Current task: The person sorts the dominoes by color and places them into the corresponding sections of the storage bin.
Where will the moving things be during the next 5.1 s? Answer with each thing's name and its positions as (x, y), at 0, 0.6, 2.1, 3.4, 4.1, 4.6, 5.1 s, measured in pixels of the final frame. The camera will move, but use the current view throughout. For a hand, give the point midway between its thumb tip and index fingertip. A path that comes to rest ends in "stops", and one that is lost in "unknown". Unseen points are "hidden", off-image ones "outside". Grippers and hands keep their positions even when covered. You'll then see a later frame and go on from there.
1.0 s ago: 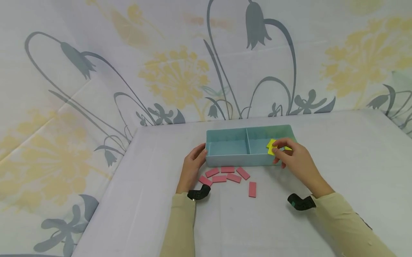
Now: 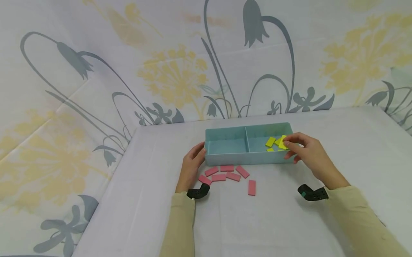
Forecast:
yellow domino: (282, 142) (278, 145) (272, 144) stops
yellow domino: (270, 141) (270, 141) (269, 141) (262, 141) stops
right hand: (284, 142) (279, 144) (276, 144) (276, 145) (291, 135) (296, 132) (295, 137)

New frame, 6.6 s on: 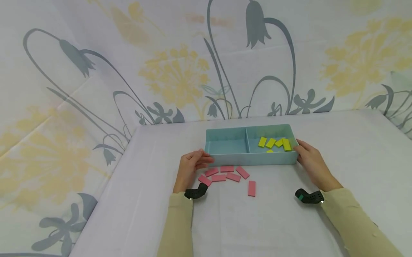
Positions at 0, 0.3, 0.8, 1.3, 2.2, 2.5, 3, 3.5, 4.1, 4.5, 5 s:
pink domino: (252, 188) (252, 188) (252, 188) (252, 188) (252, 188) (252, 188) (252, 193) (255, 197) (254, 199) stops
left hand: (208, 153) (218, 157) (234, 164) (243, 174) (253, 182) (256, 184) (256, 186) (258, 188) (258, 191) stops

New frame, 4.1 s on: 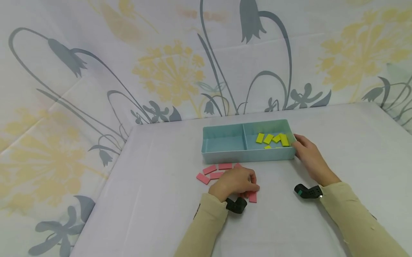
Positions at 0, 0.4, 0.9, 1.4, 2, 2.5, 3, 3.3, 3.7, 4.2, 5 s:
pink domino: (252, 196) (252, 197) (251, 197) (250, 196) (250, 191) (248, 182) (244, 170) (244, 167) (243, 162) (241, 150) (231, 144)
left hand: (256, 188) (256, 189) (255, 189) (254, 188) (253, 186) (248, 178) (247, 171) (248, 169) (247, 162) (241, 154) (232, 145)

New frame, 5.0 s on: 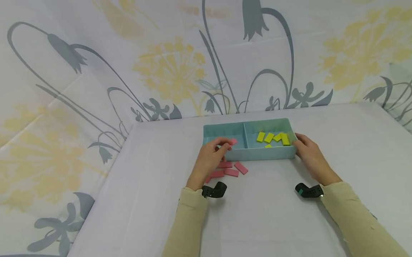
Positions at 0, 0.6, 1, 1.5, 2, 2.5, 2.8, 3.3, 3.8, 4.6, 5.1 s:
pink domino: (232, 142) (225, 137) (224, 136) (226, 138) (228, 140) (230, 142) (238, 135) stops
left hand: (233, 144) (226, 140) (226, 140) (228, 143) (231, 145) (232, 143) (232, 143) (232, 144) (232, 145) (237, 154) (240, 162)

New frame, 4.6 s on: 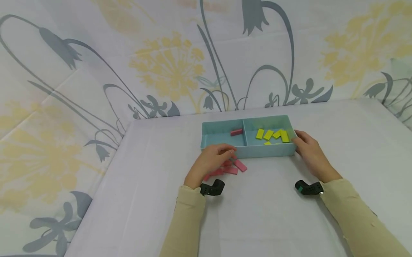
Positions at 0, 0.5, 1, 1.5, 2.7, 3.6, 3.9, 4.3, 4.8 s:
pink domino: (240, 166) (240, 166) (242, 167) (241, 169) (235, 173) (236, 173) (235, 171) (237, 167) (239, 163)
pink domino: (230, 170) (230, 170) (231, 178) (229, 180) stops
left hand: (236, 152) (239, 159) (242, 164) (242, 166) (238, 168) (238, 167) (238, 166) (239, 165) (239, 163)

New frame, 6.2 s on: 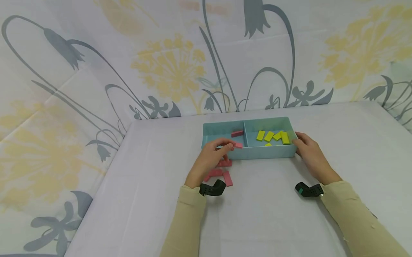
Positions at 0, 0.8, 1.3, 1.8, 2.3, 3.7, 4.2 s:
left hand: (236, 146) (234, 143) (235, 143) (234, 141) (233, 141) (234, 164) (235, 169)

